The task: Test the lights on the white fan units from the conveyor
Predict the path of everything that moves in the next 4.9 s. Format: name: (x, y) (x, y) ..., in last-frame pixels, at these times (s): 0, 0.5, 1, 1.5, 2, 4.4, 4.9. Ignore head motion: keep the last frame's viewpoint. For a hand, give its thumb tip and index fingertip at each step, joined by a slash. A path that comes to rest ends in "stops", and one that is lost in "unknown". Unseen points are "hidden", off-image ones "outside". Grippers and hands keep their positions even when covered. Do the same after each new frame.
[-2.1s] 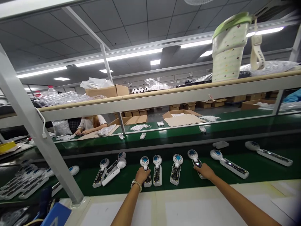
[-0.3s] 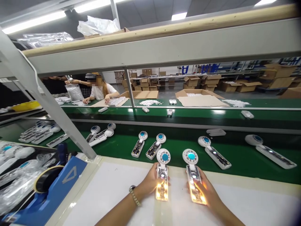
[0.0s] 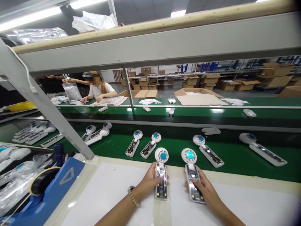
white handheld fan with blue hub: (161, 174) (162, 173) (162, 174) (163, 174) (161, 181) (137, 149) (148, 180)
white handheld fan with blue hub: (193, 176) (192, 175) (192, 176) (192, 176) (200, 183) (188, 150) (188, 166)
left hand: (166, 177)/(163, 166) (168, 183)/(164, 167) (168, 184)/(164, 167) (167, 184)/(165, 167) (161, 168)/(167, 172) (141, 148)/(136, 153) (143, 137)/(141, 138)
right hand: (194, 175)/(194, 165) (194, 179)/(193, 165) (194, 179)/(193, 165) (195, 180)/(192, 163) (199, 173)/(189, 171) (189, 158)/(188, 150) unknown

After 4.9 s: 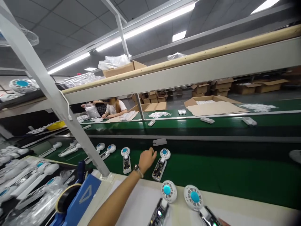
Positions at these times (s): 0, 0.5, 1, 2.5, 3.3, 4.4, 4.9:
white handheld fan with blue hub: (210, 191) (214, 223) stops
white plastic handle cover: (159, 142) (161, 142) (207, 167) (187, 168) (184, 168) (181, 164) (177, 163)
left hand: (156, 153)/(154, 153) (158, 145)/(156, 145) (196, 171)/(194, 168) (182, 165)/(190, 164) (179, 165)/(188, 163) (179, 164)/(187, 166) (180, 165)/(182, 164)

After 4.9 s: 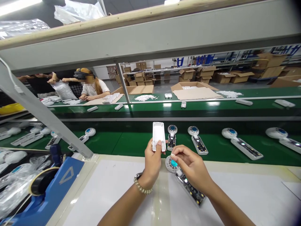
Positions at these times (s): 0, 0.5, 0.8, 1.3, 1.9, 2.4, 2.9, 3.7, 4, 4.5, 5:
white plastic handle cover: (159, 136) (160, 143) (163, 143) (164, 149) (165, 150) (167, 150) (166, 150) (175, 167) (175, 167) (166, 155) (168, 157)
left hand: (162, 140)/(163, 140) (163, 146)/(150, 135) (163, 147)/(149, 135) (161, 143)/(160, 143) (161, 145)/(162, 143) (161, 145)/(162, 144) (159, 145)/(161, 144) (166, 156)/(177, 148) (167, 156)/(177, 150) (155, 147)/(160, 146) (157, 151)/(163, 151)
right hand: (174, 156)/(173, 156) (169, 156)/(167, 157) (176, 152)/(171, 152) (182, 152)/(176, 153) (185, 151)/(179, 143) (181, 150)/(180, 148) (181, 151)/(177, 150) (177, 153)/(172, 152) (177, 153)/(171, 153) (178, 155)/(173, 158) (182, 154)/(175, 155)

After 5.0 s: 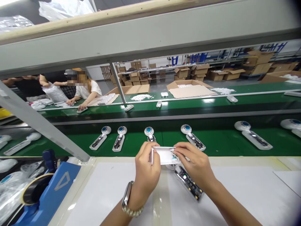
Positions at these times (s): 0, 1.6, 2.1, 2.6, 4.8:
white plastic handle cover: (166, 156) (157, 113) (162, 105) (232, 106) (232, 106)
white handheld fan with blue hub: (119, 139) (119, 139) (94, 138) (94, 137) hidden
white handheld fan with blue hub: (193, 137) (193, 137) (193, 137) (193, 137) (72, 135)
left hand: (154, 151)/(160, 150) (133, 137)/(131, 134) (100, 142)/(91, 142) (101, 138)/(97, 140) unknown
right hand: (179, 152)/(172, 153) (168, 117)/(169, 119) (172, 108)/(174, 109) (164, 113)/(167, 109) (82, 148)/(84, 142)

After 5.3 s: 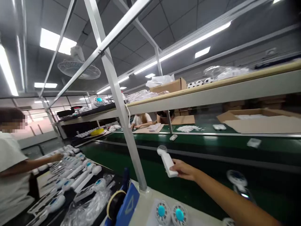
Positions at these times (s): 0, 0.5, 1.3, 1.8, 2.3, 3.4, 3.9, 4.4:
white handheld fan with blue hub: (167, 161) outside hidden hidden outside outside outside outside
right hand: (168, 169)/(166, 164) outside unknown

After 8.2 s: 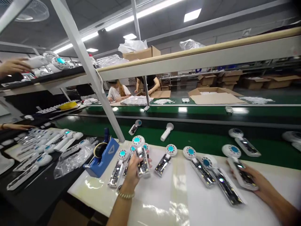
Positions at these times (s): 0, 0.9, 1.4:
white handheld fan with blue hub: (141, 157) (158, 156) (164, 157)
left hand: (146, 158)/(145, 150) (160, 159)/(157, 151) (163, 162)/(161, 154)

